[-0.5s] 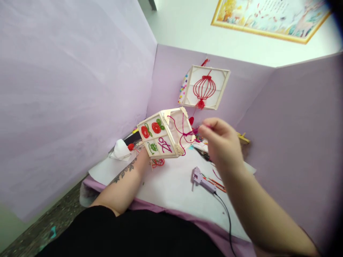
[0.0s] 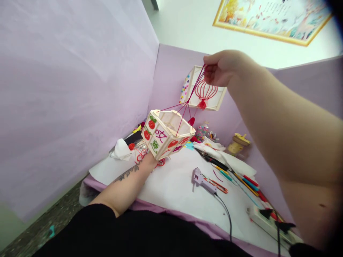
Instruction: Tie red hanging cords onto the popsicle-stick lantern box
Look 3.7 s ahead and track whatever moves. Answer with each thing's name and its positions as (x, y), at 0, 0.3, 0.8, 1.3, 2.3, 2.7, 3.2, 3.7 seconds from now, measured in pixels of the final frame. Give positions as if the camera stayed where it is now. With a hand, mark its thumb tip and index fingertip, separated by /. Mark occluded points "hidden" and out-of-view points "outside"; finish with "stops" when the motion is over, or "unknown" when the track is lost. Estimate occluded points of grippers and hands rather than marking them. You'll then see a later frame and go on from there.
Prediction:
popsicle-stick lantern box with Chinese characters and red cords: (167, 133) (177, 134) (215, 140) (205, 149) (189, 153) stops
right hand: (206, 60)/(210, 69) (213, 54)/(217, 63) (253, 45)/(254, 49) (238, 67)/(236, 71) (212, 90)/(212, 90) (205, 84)/(205, 86) (203, 86)/(205, 86) (203, 89)/(206, 90)

